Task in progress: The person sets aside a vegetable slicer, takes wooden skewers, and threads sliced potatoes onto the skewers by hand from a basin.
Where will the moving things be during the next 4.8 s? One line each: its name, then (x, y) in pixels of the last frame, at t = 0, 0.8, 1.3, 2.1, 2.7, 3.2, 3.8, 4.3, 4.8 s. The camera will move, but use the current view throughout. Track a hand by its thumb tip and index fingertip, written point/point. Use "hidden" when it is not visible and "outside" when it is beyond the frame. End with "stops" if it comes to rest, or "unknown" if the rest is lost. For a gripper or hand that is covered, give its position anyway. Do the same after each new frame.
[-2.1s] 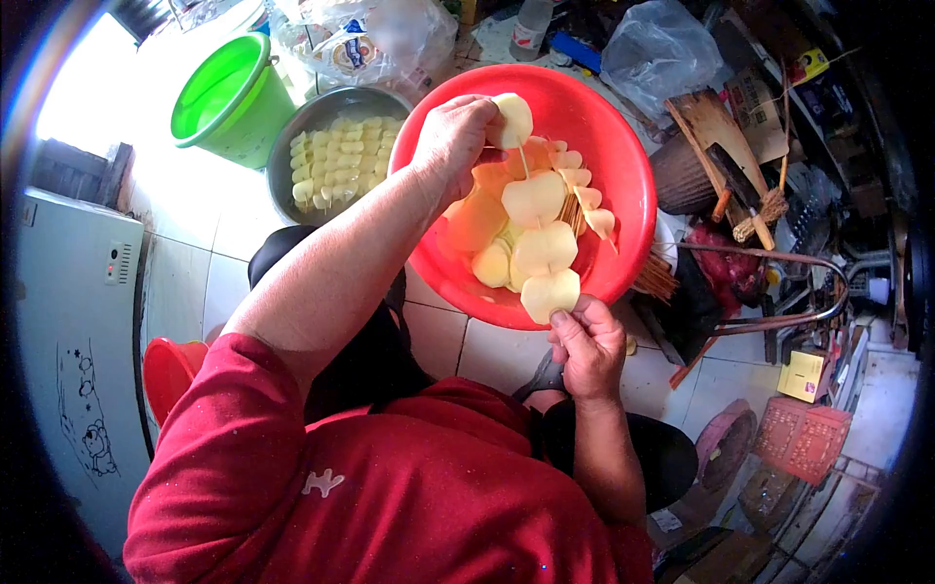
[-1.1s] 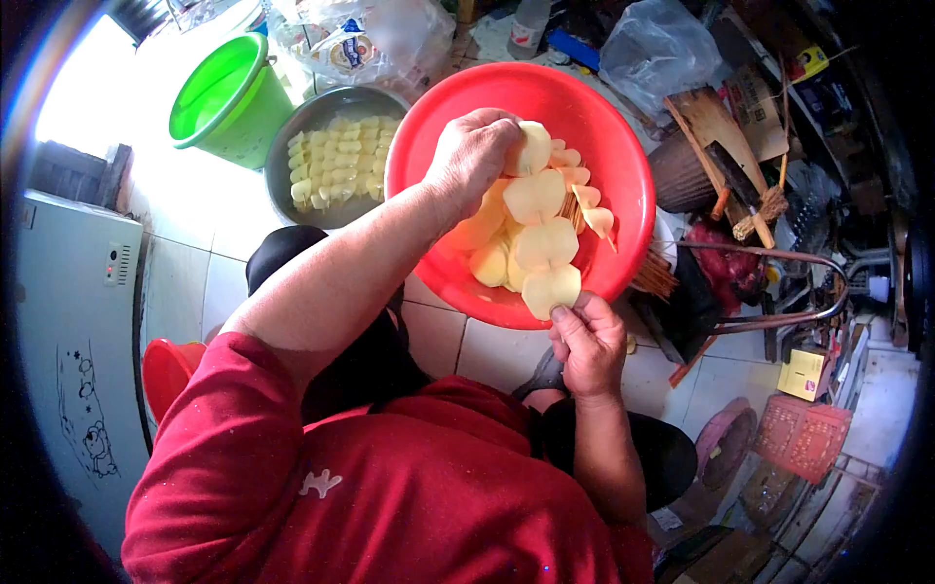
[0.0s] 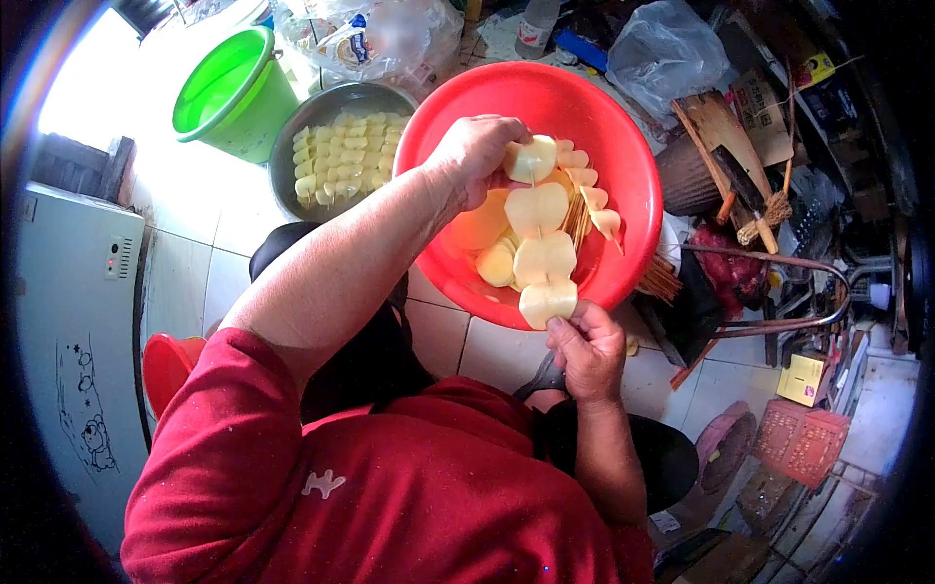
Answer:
wooden skewer with potato slices: (541, 234) (561, 229) (583, 231) (558, 234) (544, 234) (545, 236) (531, 230) (552, 229) (550, 230)
potato slice: (532, 158) (555, 173) (579, 176) (550, 179) (533, 181) (537, 189) (524, 188) (549, 186) (547, 186)
potato slice: hidden hidden hidden (527, 147) (525, 130) (539, 140) (524, 153) (550, 156) (545, 152)
left hand: (528, 132)/(529, 137) (544, 144)/(543, 152) (497, 269)/(501, 251) (520, 153)/(520, 147) (519, 123)/(523, 118) (527, 144)/(526, 136) (522, 135)/(526, 133) (541, 139)/(542, 143) (542, 142)/(541, 144)
right hand: (554, 318)/(552, 310) (570, 303)/(568, 297) (585, 301)/(581, 292) (573, 308)/(567, 301) (562, 318)/(558, 303) (560, 317)/(556, 308) (548, 322)/(547, 315) (555, 313)/(554, 303) (552, 317)/(553, 303)

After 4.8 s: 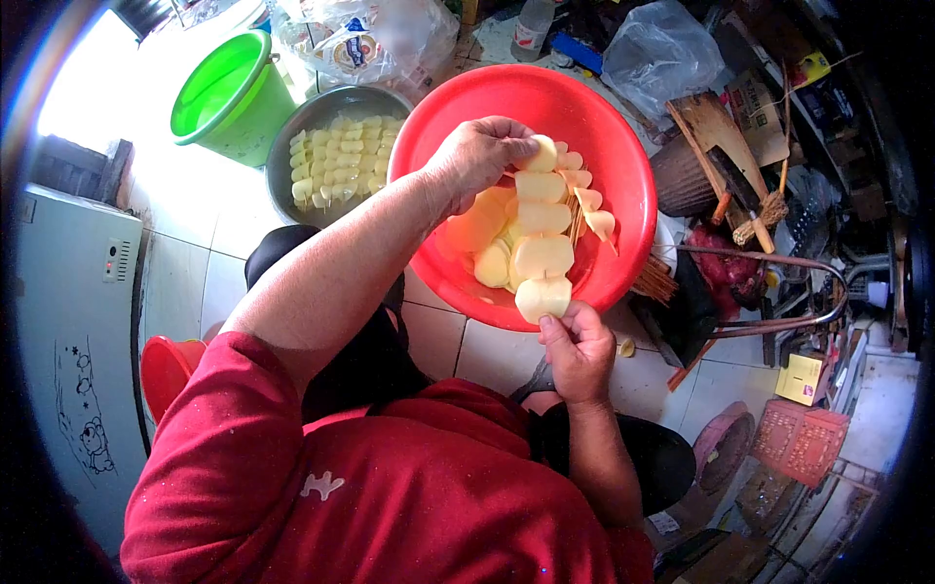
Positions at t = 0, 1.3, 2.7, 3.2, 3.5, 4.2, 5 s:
potato slice: (541, 187) (527, 198) (554, 195) (549, 194) (548, 195) (556, 202) (554, 203)
potato slice: (538, 153) (530, 172) (547, 170) (549, 168) (551, 169) (546, 176) (544, 178)
left hand: (535, 144)/(534, 145) (527, 149)/(525, 162) (540, 192)/(547, 160) (539, 163)/(539, 155) (541, 166)/(539, 156) (541, 197)/(540, 166) (541, 203)/(540, 172)
right hand: (546, 317)/(547, 304) (526, 325)/(529, 316) (546, 314)/(546, 301) (542, 313)/(542, 299) (540, 313)/(538, 301) stops

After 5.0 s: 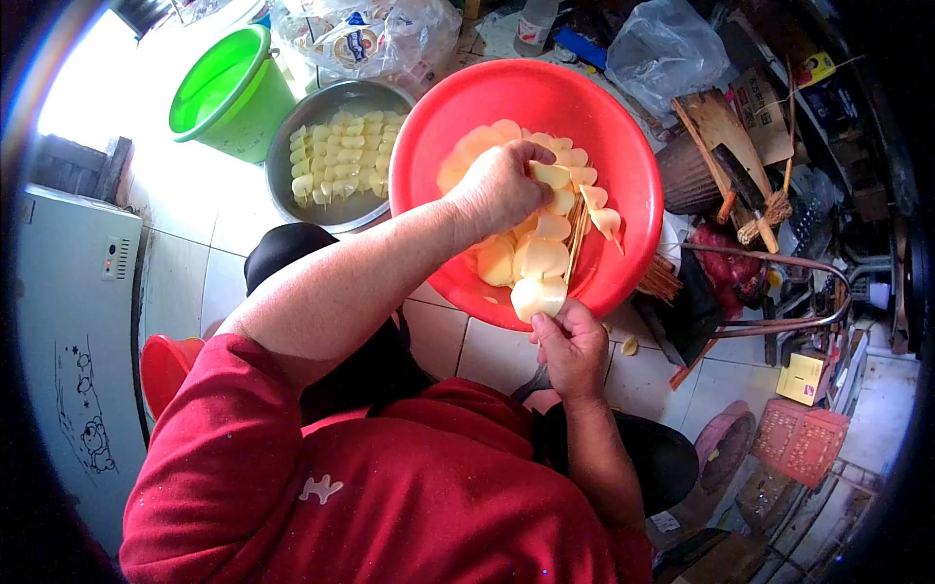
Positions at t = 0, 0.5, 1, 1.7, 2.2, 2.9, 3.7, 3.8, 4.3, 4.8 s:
wooden skewer with potato slices: (549, 238) (547, 244) (544, 251) (537, 268) (530, 288) (530, 287) (530, 288) (530, 287) (534, 285) (546, 269)
potato slice: (551, 175) (556, 183) (558, 193) hidden hidden hidden hidden hidden hidden (570, 222)
left hand: (547, 201)/(546, 170) (546, 213)/(552, 189) (549, 217)/(553, 197) (553, 235)/(556, 210) (553, 264)/(557, 240) (551, 262)/(558, 239) (550, 263)/(558, 240) (549, 264)/(559, 242) (545, 256)/(564, 244) (550, 243)/(569, 207)
right hand: (539, 314)/(537, 306) (538, 316)/(536, 309) (534, 318)/(532, 307) (525, 322)/(525, 306) (515, 327)/(517, 310) (514, 326)/(515, 311) (512, 328)/(514, 312) (512, 327)/(514, 311) (514, 327)/(518, 314) (521, 319)/(523, 312)

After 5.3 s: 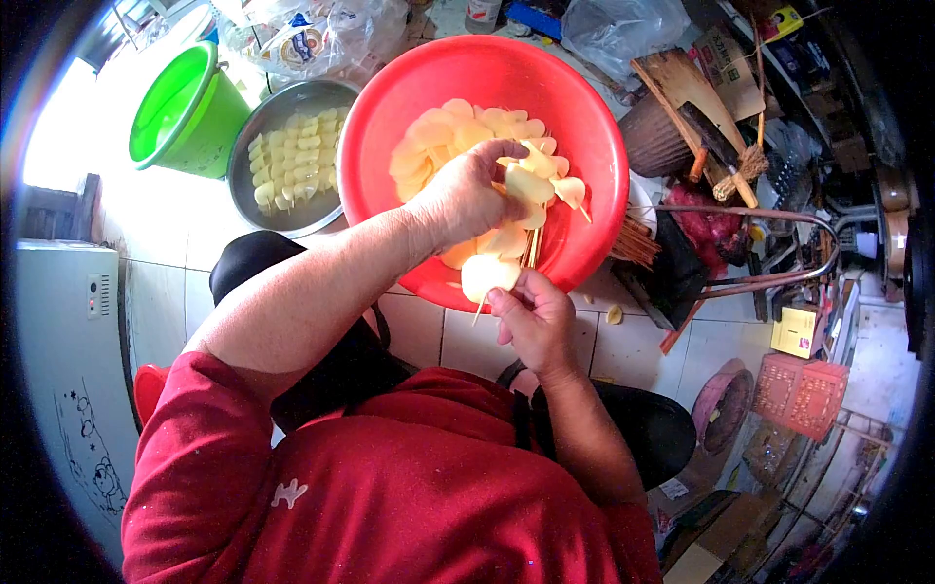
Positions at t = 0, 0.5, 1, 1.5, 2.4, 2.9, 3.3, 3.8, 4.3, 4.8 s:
wooden skewer with potato slices: (511, 231) (526, 213) (525, 202) (536, 189) (551, 153) (564, 156) stops
wooden skewer: hidden hidden hidden hidden hidden hidden (555, 234) (526, 233) (504, 211) (510, 210)
potato slice: (532, 213) (534, 197) (529, 183) hidden hidden hidden hidden hidden hidden hidden
potato slice: (536, 164) (551, 143) (539, 126) (521, 127) hidden hidden hidden hidden hidden hidden
potato slice: hidden hidden hidden hidden hidden hidden hidden (468, 150) (441, 122) (460, 126)
left hand: (512, 213)/(523, 159) (513, 214)/(524, 141) (513, 201)/(514, 137) (500, 169)/(478, 133) (475, 159)/(469, 130) (443, 205)/(446, 191) (429, 191)/(431, 175) (458, 143)/(458, 129) (432, 114)/(437, 105) (441, 123)/(450, 111)
right hand: (493, 292)/(492, 287) (508, 285)/(502, 281) (499, 289)/(507, 294) (555, 260)/(547, 258) (591, 205)/(597, 198) (533, 249)/(545, 253) (583, 291)/(593, 298) (563, 300)/(565, 298) (559, 289)/(561, 290) (558, 287)/(560, 288)

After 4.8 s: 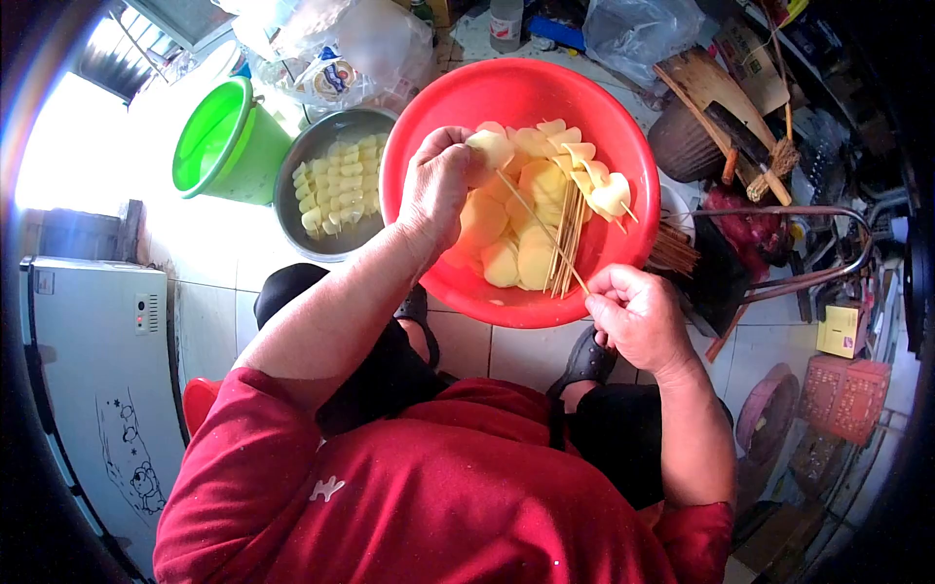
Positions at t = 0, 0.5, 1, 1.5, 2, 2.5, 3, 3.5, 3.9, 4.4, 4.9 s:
wooden skewer: (542, 229) (542, 233) (536, 189) (556, 192) (546, 215) (539, 224) (530, 207) (539, 211) (537, 218) (556, 224) (567, 205)
potato slice: (489, 152) (492, 156) (569, 251) (581, 243) (575, 263) (568, 269) (572, 270) (577, 271) (567, 273) (576, 266) (586, 250)
potato slice: hidden hidden hidden hidden hidden (494, 169) (472, 129) (493, 138) (487, 145) (536, 190) (569, 211)
left hand: (471, 150)/(478, 138) (473, 135)/(479, 133) (564, 227)/(562, 232) (489, 211)/(482, 192) (477, 209)/(472, 192) (493, 186)/(489, 180) (467, 125)/(466, 118) (480, 133)/(480, 126) (475, 131)/(475, 118) (526, 169)/(531, 174) (517, 167)/(513, 169)
right hand: (591, 300)/(594, 301) (584, 296)/(581, 296) (574, 269)/(573, 253) (591, 257)/(587, 254) (584, 279)/(584, 276) (577, 285)/(580, 284) (582, 288)/(581, 286) (586, 291)/(586, 287) (578, 292)/(579, 291) (584, 286)/(583, 284) (594, 265)/(591, 264)

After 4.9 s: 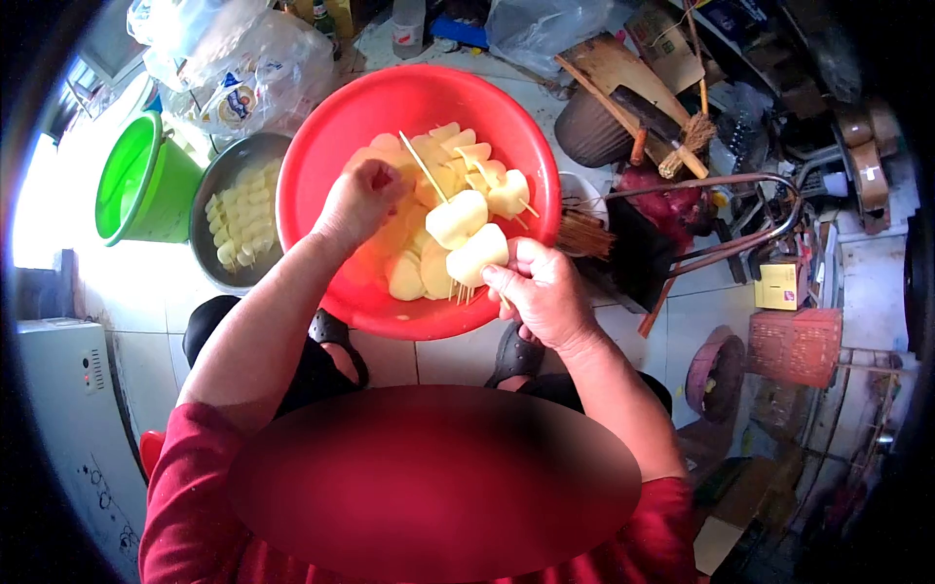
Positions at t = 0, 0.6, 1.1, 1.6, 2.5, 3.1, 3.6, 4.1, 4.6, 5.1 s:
wooden skewer: (453, 213) (460, 227) (455, 232) (451, 239) (439, 226) (442, 235) (458, 237) (473, 220) (481, 213) (462, 233)
potato slice: (478, 255) (486, 267) (484, 275) (480, 280) (484, 285) (483, 288) (484, 278) (497, 263) (505, 255) (494, 276)
potato slice: (456, 219) (465, 231) (461, 238) (456, 245) (455, 250) (457, 252) (463, 241) (478, 225) (486, 216) (470, 242)
potato slice: hidden hidden hidden (395, 167) (374, 148) (392, 160) (440, 205) (453, 190) (460, 181) (441, 208)
left hand: (406, 180)/(403, 181) (381, 225)/(373, 203) (378, 218)/(371, 207) (381, 164)/(388, 156) (364, 145)/(367, 134) (371, 149)/(384, 146) (426, 187)/(433, 192) (393, 202)/(382, 182) (424, 222)/(414, 193) (387, 146)/(396, 138)
right hand: (487, 270)/(484, 269) (498, 281)/(498, 284) (494, 287)/(497, 290) (491, 294)/(493, 294) (494, 302)/(493, 295) (494, 305)/(492, 298) (496, 294)/(491, 285) (510, 275)/(506, 272) (519, 266)/(515, 265) (506, 290)/(503, 284)

